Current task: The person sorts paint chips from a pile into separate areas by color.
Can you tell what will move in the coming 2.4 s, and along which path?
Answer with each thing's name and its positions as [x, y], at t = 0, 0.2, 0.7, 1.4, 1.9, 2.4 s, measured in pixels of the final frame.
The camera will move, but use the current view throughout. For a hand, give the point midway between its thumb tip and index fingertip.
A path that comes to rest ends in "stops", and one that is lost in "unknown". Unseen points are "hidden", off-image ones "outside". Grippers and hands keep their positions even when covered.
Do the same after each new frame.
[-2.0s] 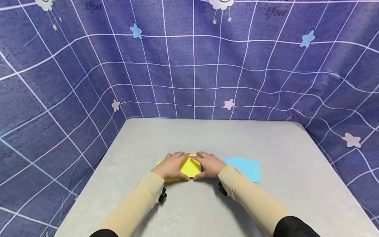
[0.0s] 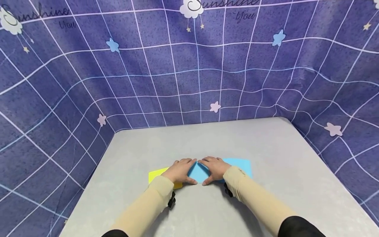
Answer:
light blue paint chip: [200, 172] [200, 172] [199, 173] [200, 173] [206, 170] [220, 169]
left hand: [192, 171] [193, 172] [194, 171] [194, 170] [201, 168] [216, 166]
right hand: [196, 173] [197, 172] [196, 172] [196, 172] [203, 169] [218, 168]

